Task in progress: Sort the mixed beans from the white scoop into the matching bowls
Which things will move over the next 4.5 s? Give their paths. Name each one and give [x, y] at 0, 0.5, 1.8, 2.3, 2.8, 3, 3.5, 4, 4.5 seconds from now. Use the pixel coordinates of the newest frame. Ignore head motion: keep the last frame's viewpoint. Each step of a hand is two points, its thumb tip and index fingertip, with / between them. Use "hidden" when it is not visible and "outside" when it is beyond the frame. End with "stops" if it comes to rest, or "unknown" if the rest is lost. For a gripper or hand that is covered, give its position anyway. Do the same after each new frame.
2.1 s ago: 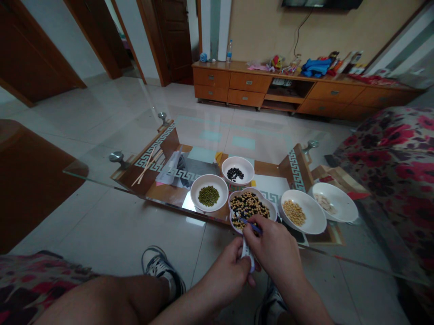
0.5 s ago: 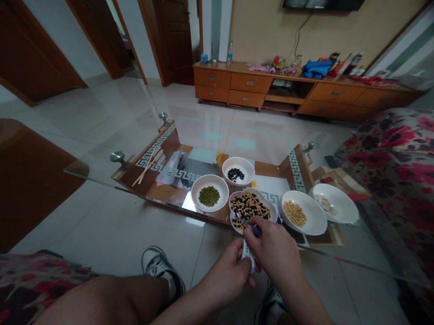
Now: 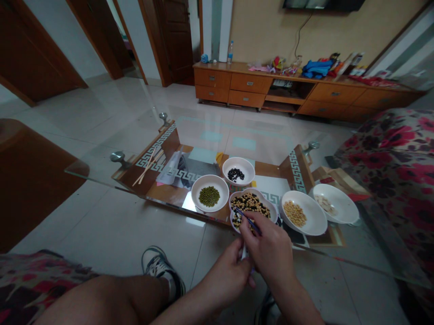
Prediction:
purple tweezers: [248, 219] [239, 217] [252, 222] [251, 222] stops
left hand: [257, 256]/[260, 242] [258, 252]/[259, 244] [254, 260]/[260, 248] [253, 260]/[260, 249] [253, 260]/[261, 251] [254, 260]/[260, 248] [253, 261]/[260, 247] [253, 261]/[260, 244] [254, 261]/[259, 242]
right hand: [245, 220]/[243, 215] [237, 218]/[233, 213] [251, 221]/[250, 221] [251, 222]/[250, 222] [250, 222]/[249, 222] stops

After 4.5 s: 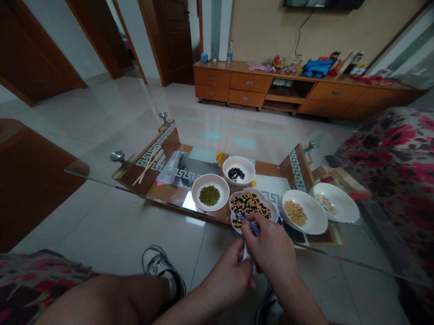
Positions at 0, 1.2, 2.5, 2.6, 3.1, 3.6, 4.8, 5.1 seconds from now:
purple tweezers: [248, 222] [248, 223] [248, 221] [248, 221] [248, 221] [261, 219] [263, 229] [261, 229]
left hand: [254, 260]/[260, 241] [256, 261]/[261, 243] [253, 262]/[259, 246] [253, 261]/[259, 245] [253, 261]/[258, 245] [253, 262]/[259, 249] stops
right hand: [248, 222]/[247, 223] [248, 222]/[247, 222] [247, 221]/[245, 221] [247, 221]/[245, 220] [245, 220]/[243, 219] [258, 218]/[256, 214] [265, 230]/[261, 229] [263, 231]/[258, 229]

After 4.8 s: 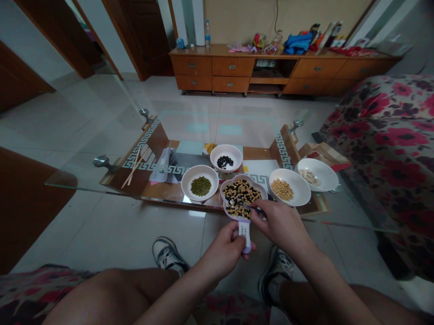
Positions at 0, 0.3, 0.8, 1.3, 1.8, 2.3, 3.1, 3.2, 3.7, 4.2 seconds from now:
purple tweezers: [254, 209] [252, 209] [250, 209] [250, 206] [228, 191] [255, 204] [250, 211] stops
right hand: [255, 210]/[252, 209] [254, 210]/[250, 210] [252, 212]/[248, 210] [250, 206]/[246, 204] [229, 194]/[224, 187] [253, 206]/[251, 202] [252, 212]/[251, 213] [252, 212]/[252, 214] [251, 212]/[249, 213] [251, 211]/[248, 211]

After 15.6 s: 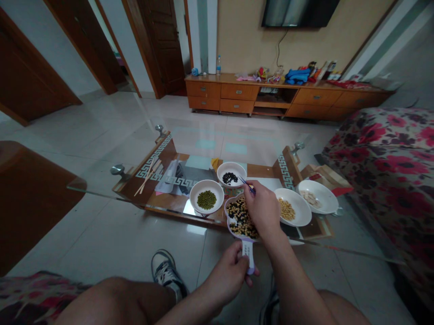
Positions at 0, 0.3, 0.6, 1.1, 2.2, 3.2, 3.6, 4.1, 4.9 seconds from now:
purple tweezers: [248, 185] [286, 191] [274, 222] [261, 227] [257, 226] [236, 214] [247, 210] [258, 225] [256, 224]
right hand: [248, 185]/[246, 183] [281, 190]/[282, 189] [272, 224]/[272, 222] [260, 228]/[258, 227] [258, 227]/[254, 225] [234, 212]/[230, 209] [245, 211]/[243, 206] [258, 225]/[257, 225] [256, 225]/[255, 225]

